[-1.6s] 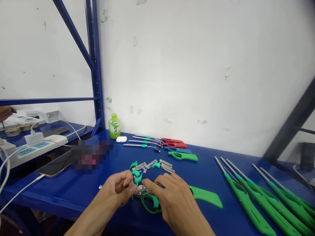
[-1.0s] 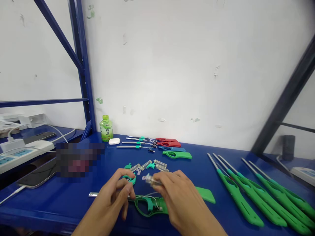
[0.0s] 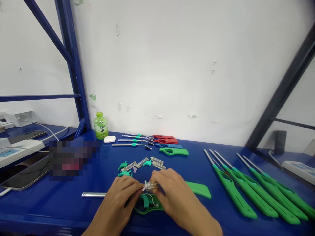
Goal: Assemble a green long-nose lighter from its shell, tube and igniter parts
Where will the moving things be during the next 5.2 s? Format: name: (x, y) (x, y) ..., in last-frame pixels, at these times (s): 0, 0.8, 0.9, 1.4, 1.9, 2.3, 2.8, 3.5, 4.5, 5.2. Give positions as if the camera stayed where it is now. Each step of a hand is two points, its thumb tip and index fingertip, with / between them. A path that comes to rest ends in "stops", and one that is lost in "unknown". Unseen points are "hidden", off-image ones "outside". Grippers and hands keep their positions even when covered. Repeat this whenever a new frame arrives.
right hand: (154, 188)/(154, 195) (154, 179)/(162, 197) (154, 179)/(162, 197) (153, 180)/(162, 197) (154, 179)/(164, 197) (153, 179)/(164, 196) (151, 182)/(161, 198) (150, 184)/(160, 200) (150, 183)/(159, 199) (149, 186)/(157, 198)

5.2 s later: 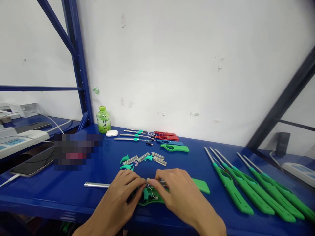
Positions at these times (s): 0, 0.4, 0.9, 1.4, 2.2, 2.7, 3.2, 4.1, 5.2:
clear plastic gas tank: (156, 183) (156, 183) (156, 183) (156, 184) (157, 183) (155, 184) (163, 182) (161, 191) (161, 193)
left hand: (143, 181)/(149, 186) (142, 181)/(149, 187) (143, 182)/(149, 187) (144, 184)/(150, 186) (143, 183)/(149, 187) (142, 183)/(150, 187) (142, 187)/(150, 183) (145, 189)/(151, 189) (144, 190)/(150, 192)
right hand: (150, 179)/(158, 190) (150, 180)/(156, 190) (149, 187)/(155, 191) (149, 188)/(154, 193) (154, 185)/(150, 185) (152, 187)/(147, 186) (157, 180)/(159, 183) (159, 189)/(157, 192) (168, 193)/(158, 196)

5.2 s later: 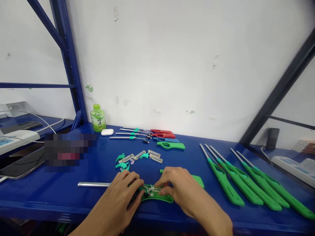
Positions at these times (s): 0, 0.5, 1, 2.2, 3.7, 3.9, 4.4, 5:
green shell cover half: (195, 180) (195, 180) (195, 180) (183, 179) (182, 176) (180, 175) (180, 174) (175, 171)
left hand: (140, 187)/(146, 189) (141, 187)/(149, 189) (140, 188)/(151, 193) (141, 187)/(151, 191) (141, 187)/(152, 191) (141, 187)/(151, 191) (141, 188)/(151, 191) (142, 187)/(153, 178)
right hand: (164, 189)/(154, 193) (163, 191)/(156, 191) (163, 191)/(156, 191) (185, 186)/(182, 175) (171, 181)/(171, 170) (168, 180)/(169, 170) (169, 175)/(170, 177) (168, 169)/(170, 173)

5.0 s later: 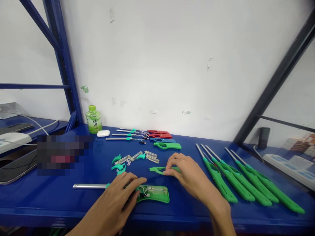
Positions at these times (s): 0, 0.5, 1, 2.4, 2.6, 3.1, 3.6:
green shell cover half: (170, 172) (160, 180) (155, 179) (145, 185) (143, 188) (142, 191) (142, 192)
left hand: (137, 188)/(148, 179) (136, 184)/(145, 178) (134, 179)/(136, 174) (124, 180)/(124, 178) (122, 184)/(123, 180) (120, 185)/(122, 181) (119, 186)/(123, 183)
right hand: (164, 170)/(166, 174) (156, 181)/(159, 187) (153, 190)/(151, 171) (143, 189)/(148, 185) (143, 196)/(146, 186) (144, 198)/(147, 189) (143, 204)/(145, 191)

